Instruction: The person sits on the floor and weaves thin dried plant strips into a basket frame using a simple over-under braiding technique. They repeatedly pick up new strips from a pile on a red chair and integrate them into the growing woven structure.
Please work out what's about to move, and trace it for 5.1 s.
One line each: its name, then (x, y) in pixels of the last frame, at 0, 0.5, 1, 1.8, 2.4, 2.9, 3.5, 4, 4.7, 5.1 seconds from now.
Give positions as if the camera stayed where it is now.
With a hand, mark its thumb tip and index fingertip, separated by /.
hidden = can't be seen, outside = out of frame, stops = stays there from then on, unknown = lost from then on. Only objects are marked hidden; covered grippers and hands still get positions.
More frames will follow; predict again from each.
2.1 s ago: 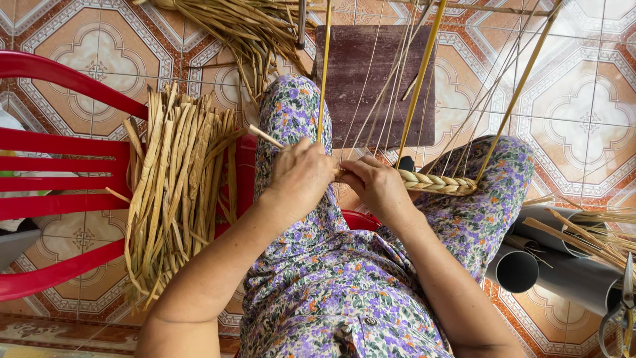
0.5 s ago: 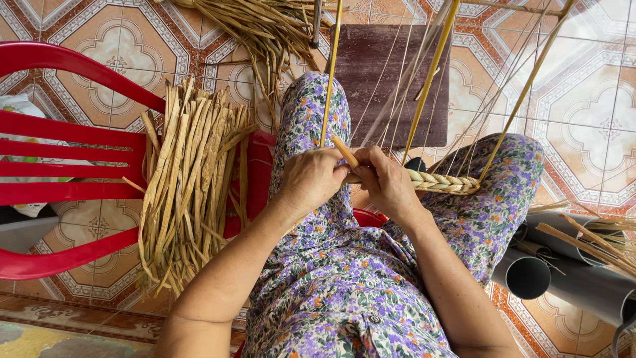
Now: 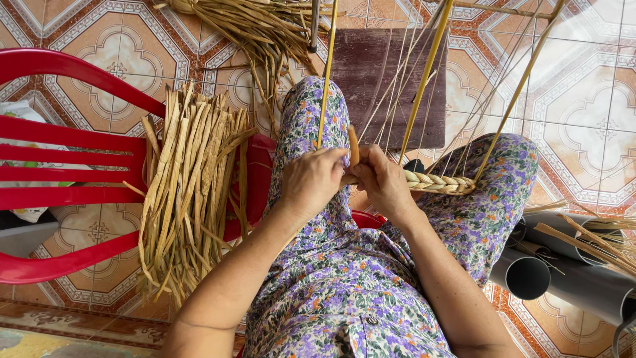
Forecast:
wire basket frame with strings and braided edge: (418, 97) (418, 98) (417, 95) (419, 90) (423, 78) (419, 88) (420, 91) stops
long dried plant strip: hidden hidden hidden hidden (197, 130) (261, 184) (242, 190) (244, 195) (241, 185) (243, 184)
left hand: (343, 162)/(343, 153) (349, 165)/(345, 160) (330, 169)/(334, 154) (277, 170)/(274, 169) (194, 157)/(197, 155) (262, 183)/(261, 183) (345, 183)/(342, 170) (338, 170)/(336, 165) (340, 174)/(339, 166) (342, 183)/(335, 168)
right hand: (358, 166)/(358, 161) (361, 168)/(361, 162) (345, 164)/(348, 160) (346, 169)/(351, 164) (354, 166)/(355, 150) (356, 175)/(357, 151) (360, 169)/(353, 167) (359, 167)/(359, 169) (357, 185)/(357, 182) (352, 159)/(354, 162)

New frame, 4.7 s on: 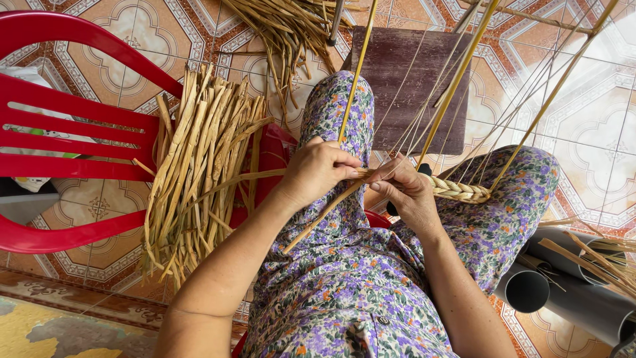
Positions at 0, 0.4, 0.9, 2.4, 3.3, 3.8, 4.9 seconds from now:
long dried plant strip: (256, 175) (258, 174) (257, 182) (276, 181) (289, 96) (349, 50) (251, 154)
left hand: (356, 173)/(356, 165) (357, 182)/(352, 167) (338, 175)/(340, 173) (322, 179)/(319, 160) (336, 172)/(324, 157) (331, 139)/(340, 119) (274, 172)/(284, 180)
right hand: (373, 186)/(373, 183) (370, 159)/(371, 162) (363, 173)/(368, 164) (353, 161)/(355, 160) (344, 163)/(352, 155) (340, 156)/(339, 147) (338, 165)/(331, 159)

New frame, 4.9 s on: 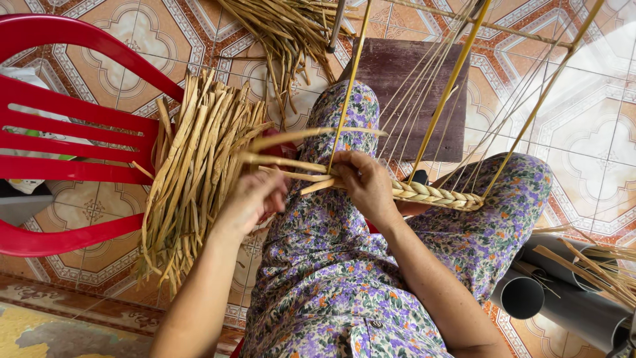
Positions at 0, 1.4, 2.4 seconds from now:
long dried plant strip: (253, 154) (234, 248) (235, 220)
left hand: (276, 172)/(285, 180) (324, 183)/(321, 181) (324, 170)/(323, 166)
right hand: (339, 167)/(333, 160) (288, 170)/(271, 158) (321, 176)/(321, 173)

